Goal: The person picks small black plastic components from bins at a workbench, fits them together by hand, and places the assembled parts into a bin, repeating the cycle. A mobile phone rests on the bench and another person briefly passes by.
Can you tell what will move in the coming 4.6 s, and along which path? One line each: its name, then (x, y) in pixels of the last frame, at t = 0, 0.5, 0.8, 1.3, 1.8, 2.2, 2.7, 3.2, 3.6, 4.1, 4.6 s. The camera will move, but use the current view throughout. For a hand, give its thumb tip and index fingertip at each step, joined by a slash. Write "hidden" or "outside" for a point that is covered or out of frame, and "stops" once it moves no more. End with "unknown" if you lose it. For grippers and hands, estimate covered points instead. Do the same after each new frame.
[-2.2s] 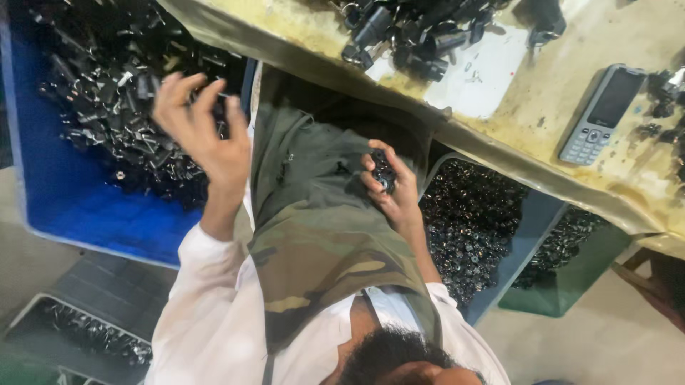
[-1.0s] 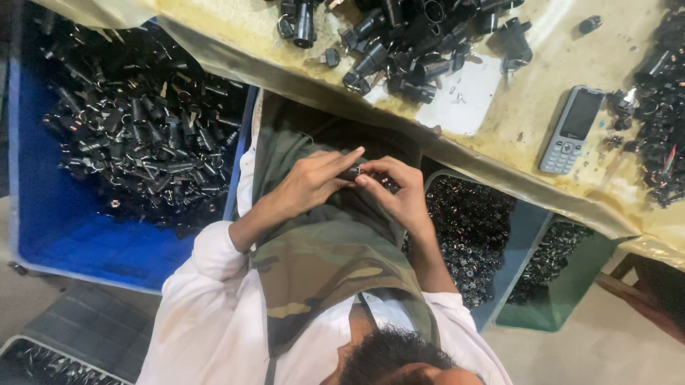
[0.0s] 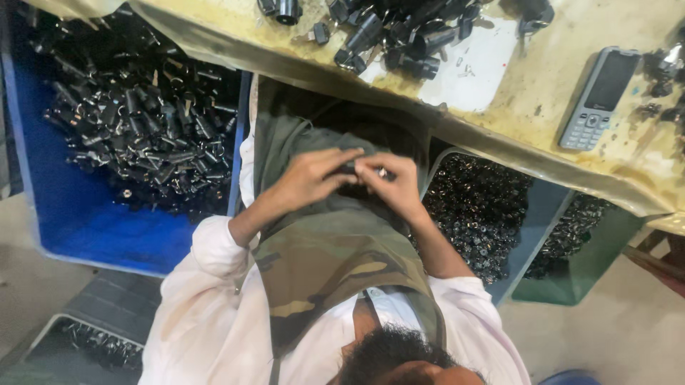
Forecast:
black lock barrel: (364, 34) (364, 34) (361, 26) (331, 201) (360, 172) (352, 163) hidden hidden hidden hidden hidden
black lock barrel: (287, 11) (287, 11) (287, 11) (287, 11) (287, 11) (287, 11) (287, 11) (302, 1) (378, 164) (358, 186) (209, 124)
handful of small black caps: (383, 173) (383, 173) (399, 184) (390, 169) (397, 179) (389, 166) (384, 178) (411, 185) (413, 168) (396, 187) (405, 182)
left hand: (347, 181)/(357, 150) (359, 94)/(353, 57) (366, 56)/(365, 11) (329, 248)/(355, 206) (357, 186)/(370, 140) (349, 180)/(346, 152) (302, 32)/(268, 13) (332, 8)/outside (378, 186)/(389, 137) (356, 202)/(370, 161) (226, 117)/(207, 106)
right hand: (363, 164)/(361, 158) (397, 170)/(373, 152) (411, 167)/(391, 158) (369, 167)/(371, 159) (373, 171)/(375, 161) (380, 147)/(374, 141) (392, 159)/(375, 147) (418, 173)/(405, 169) (389, 162)/(397, 157) (370, 190)/(370, 185) (412, 153)/(396, 153)

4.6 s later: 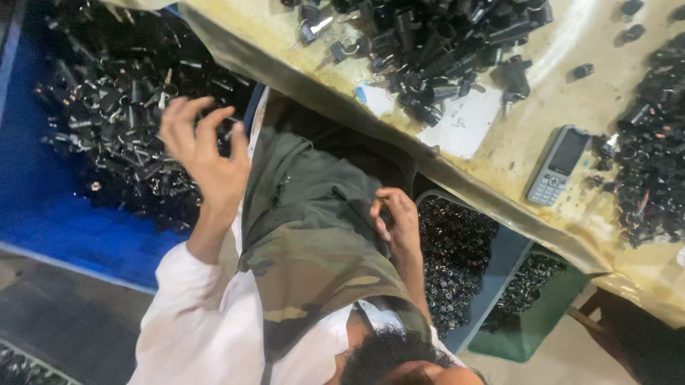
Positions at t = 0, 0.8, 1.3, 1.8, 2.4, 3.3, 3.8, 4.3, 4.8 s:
black lock barrel: hidden (308, 75) (346, 180) (347, 184) (333, 185) (346, 203) (347, 204) (244, 136) hidden
handful of small black caps: (384, 214) (374, 209) (373, 191) (369, 198) (365, 207) (378, 214) (379, 217) (387, 200) (362, 204)
left hand: (240, 129)/(227, 117) (322, 83)/(297, 56) (342, 194)/(358, 161) (350, 201)/(363, 162) (338, 201)/(350, 167) (347, 221)/(362, 188) (347, 217)/(363, 184) (266, 136)/(257, 115) (359, 10)/(336, 4)
right hand: (393, 189)/(379, 188) (381, 203)/(366, 191) (355, 187)/(362, 179) (522, 155)/(521, 154) (371, 202)/(361, 187) (355, 207)/(366, 200) (368, 200)/(374, 195) (395, 199)/(386, 187) (365, 212)/(366, 191)

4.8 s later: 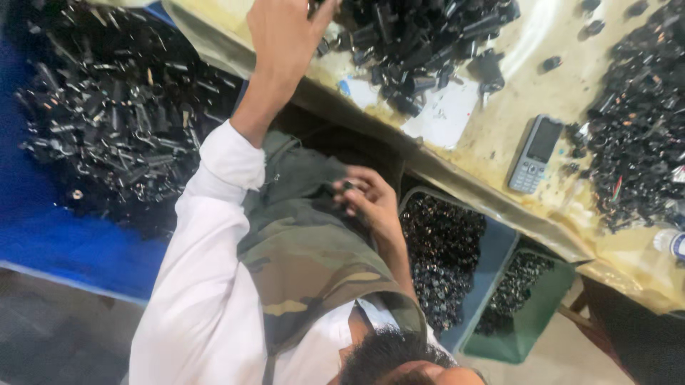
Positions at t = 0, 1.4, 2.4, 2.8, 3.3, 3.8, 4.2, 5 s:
black lock barrel: (316, 9) (234, 141) hidden hidden hidden hidden hidden hidden
left hand: outside (254, 138)/(243, 128) (306, 7)/outside (331, 13)/(323, 0) (324, 23)/(321, 12) (340, 18)/(343, 2) (531, 226)/(547, 181) unknown
right hand: (354, 197)/(354, 178) (391, 174)/(389, 168) (392, 201)/(393, 202) (408, 202)/(414, 199) (426, 201)/(422, 197) (415, 206)/(403, 199) (422, 220)/(411, 209) (436, 221)/(427, 214)

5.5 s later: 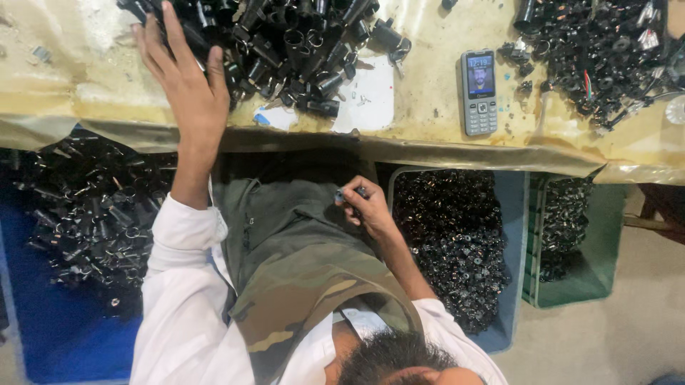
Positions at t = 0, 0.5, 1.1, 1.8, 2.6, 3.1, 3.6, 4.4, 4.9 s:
black lock barrel: hidden hidden (128, 19) (303, 182) (146, 171) hidden hidden hidden hidden
black lock barrel: hidden hidden hidden (137, 67) (137, 67) (124, 56) (246, 174) (298, 205) (158, 180)
handful of small black caps: (358, 195) (353, 195) (352, 192) (340, 177) (324, 210) (334, 203) (333, 204) (333, 201) (360, 212)
left hand: (220, 47)/(166, 2) (186, 91)/(162, 67) (157, 42)/(103, 8) (304, 195)/(302, 154) (154, 156)/(136, 145) (147, 79)/(114, 59) (270, 185)/(260, 147) (296, 216)/(303, 178) (180, 163)/(175, 157)
right hand: (346, 191)/(347, 195) (337, 193)/(340, 195) (335, 191)/(339, 193) (317, 179)/(320, 172) (316, 190)/(303, 194) (338, 191)/(321, 191) (313, 210)/(318, 207) (309, 207)/(307, 205) (348, 192)/(337, 185)

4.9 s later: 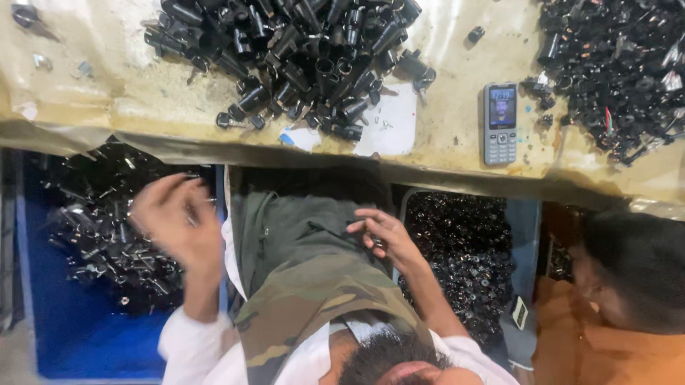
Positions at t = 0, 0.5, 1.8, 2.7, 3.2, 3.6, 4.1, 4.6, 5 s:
black lock barrel: (345, 129) (347, 135) (296, 205) hidden hidden hidden hidden hidden hidden
black lock barrel: hidden hidden (356, 112) (356, 121) (348, 132) (342, 141) (334, 152) (337, 215) (330, 226)
handful of small black caps: (376, 241) (376, 237) (343, 206) (367, 231) (366, 228) (358, 230) (353, 230) (368, 218) (356, 231)
left hand: (211, 192)/(207, 186) (342, 151)/(348, 127) (281, 216)/(274, 196) (358, 142)/(364, 123) (364, 129)/(373, 103) (366, 143)/(377, 114) (344, 180)/(347, 145) (336, 234)/(339, 196) (327, 242)/(333, 203)
right hand: (365, 220)/(355, 212) (379, 224)/(368, 216) (335, 208)/(331, 202) (370, 211)/(355, 215) (369, 206)/(354, 210) (365, 218)/(350, 208) (352, 220)/(342, 220) (349, 215)/(355, 213) (338, 229)/(340, 223)

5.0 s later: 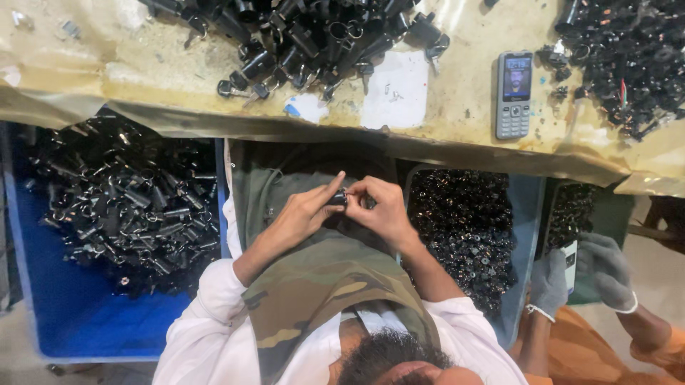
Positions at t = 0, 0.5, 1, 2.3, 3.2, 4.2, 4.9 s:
black lock barrel: (337, 198) (245, 173) hidden hidden hidden hidden hidden
black lock barrel: (257, 66) (257, 66) (271, 49) (282, 189) hidden hidden hidden
black lock barrel: hidden hidden hidden hidden hidden (334, 198) (160, 191)
handful of small black caps: (366, 201) (354, 183) (344, 197) hidden (368, 205) (365, 195) hidden
left hand: (336, 212)/(343, 172) (261, 173)/(250, 155) (271, 70)/(256, 45) (291, 194)/(282, 168) unknown
right hand: (348, 199)/(350, 193) (357, 184)/(348, 169) (348, 196)/(339, 183) (381, 171)/(378, 155) (379, 209)/(368, 192) (345, 199)/(342, 192) (427, 181)/(440, 169)

